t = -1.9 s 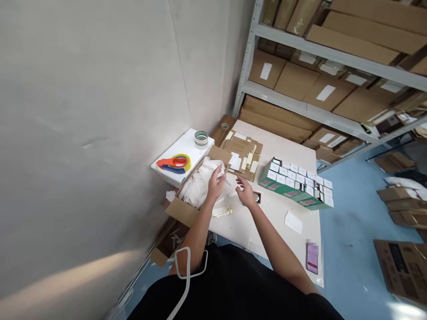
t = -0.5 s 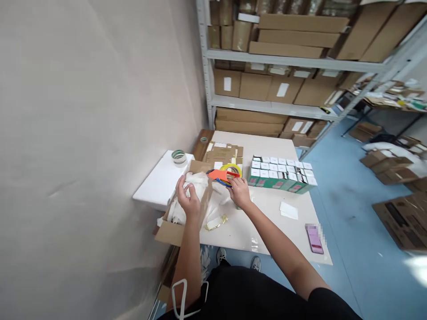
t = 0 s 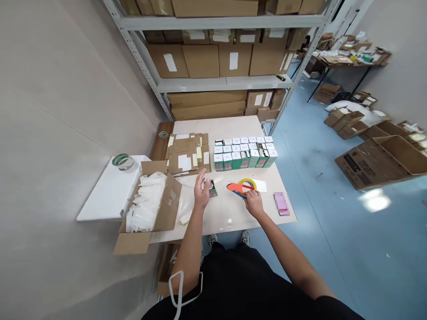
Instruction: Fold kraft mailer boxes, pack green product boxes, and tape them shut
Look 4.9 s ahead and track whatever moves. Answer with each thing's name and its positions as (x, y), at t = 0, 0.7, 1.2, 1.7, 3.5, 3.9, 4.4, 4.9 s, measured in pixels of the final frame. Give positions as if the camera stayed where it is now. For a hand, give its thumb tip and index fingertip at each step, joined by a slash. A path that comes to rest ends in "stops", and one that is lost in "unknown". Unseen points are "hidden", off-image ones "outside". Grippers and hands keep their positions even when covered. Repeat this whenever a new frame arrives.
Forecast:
orange and blue tape dispenser with yellow roll: (242, 188) (264, 207) stops
kraft mailer box with white labels: (185, 156) (185, 156) (185, 156) (185, 156) (182, 137) (198, 133) (230, 158) (230, 190)
left hand: (208, 179)/(206, 169) (237, 176)/(232, 167) unknown
right hand: (244, 197)/(243, 195) (264, 211)/(263, 208) (249, 184)/(246, 175) (202, 176)/(197, 167) (188, 147)/(193, 147) (205, 153)/(211, 147) (249, 175)/(250, 167) (248, 192)/(248, 187)

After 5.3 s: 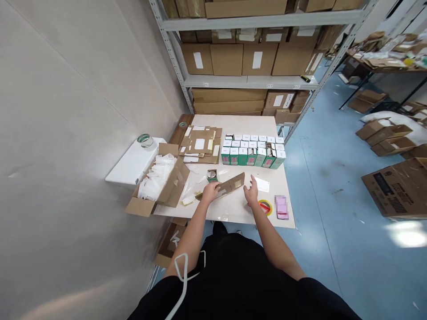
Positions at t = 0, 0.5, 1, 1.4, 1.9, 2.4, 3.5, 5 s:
left hand: (219, 188)/(223, 184) (211, 192)/(208, 182) (205, 185)/(196, 181) (211, 186)/(206, 184) (215, 196)/(207, 190) (219, 201)/(210, 190) (220, 195)/(214, 180) unknown
right hand: (245, 187)/(250, 175) (243, 184)/(240, 182) (240, 186)/(239, 185) (239, 187)/(240, 186) (243, 187)/(245, 187) (242, 191)/(245, 190) (240, 198)/(245, 187) (259, 214)/(260, 209)

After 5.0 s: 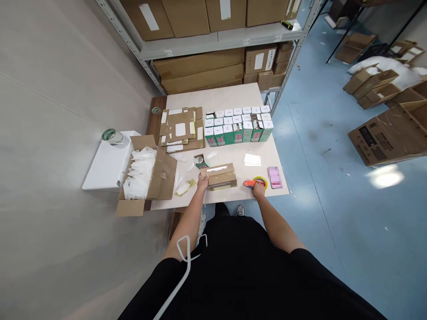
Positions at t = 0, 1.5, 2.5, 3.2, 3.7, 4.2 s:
orange and blue tape dispenser with yellow roll: (256, 184) (235, 173) (234, 174) (230, 172) stops
right hand: (254, 189)/(254, 184) (235, 180)/(236, 175) (235, 181)/(236, 177) (230, 171)/(233, 170) (227, 170)/(232, 170) (225, 169)/(231, 170)

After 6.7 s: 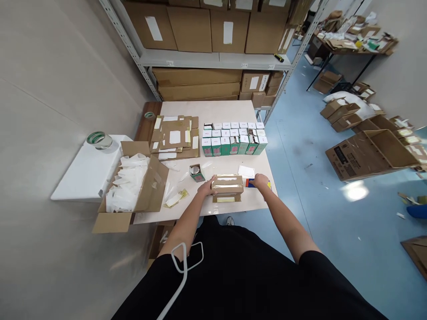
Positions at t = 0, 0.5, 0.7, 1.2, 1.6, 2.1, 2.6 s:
orange and blue tape dispenser with yellow roll: (259, 186) (256, 190) (251, 190) (256, 193) stops
left hand: (217, 195)/(213, 178) (216, 194)/(213, 177) (216, 194)/(213, 177) (217, 194)/(213, 177) (220, 184)/(210, 176) stops

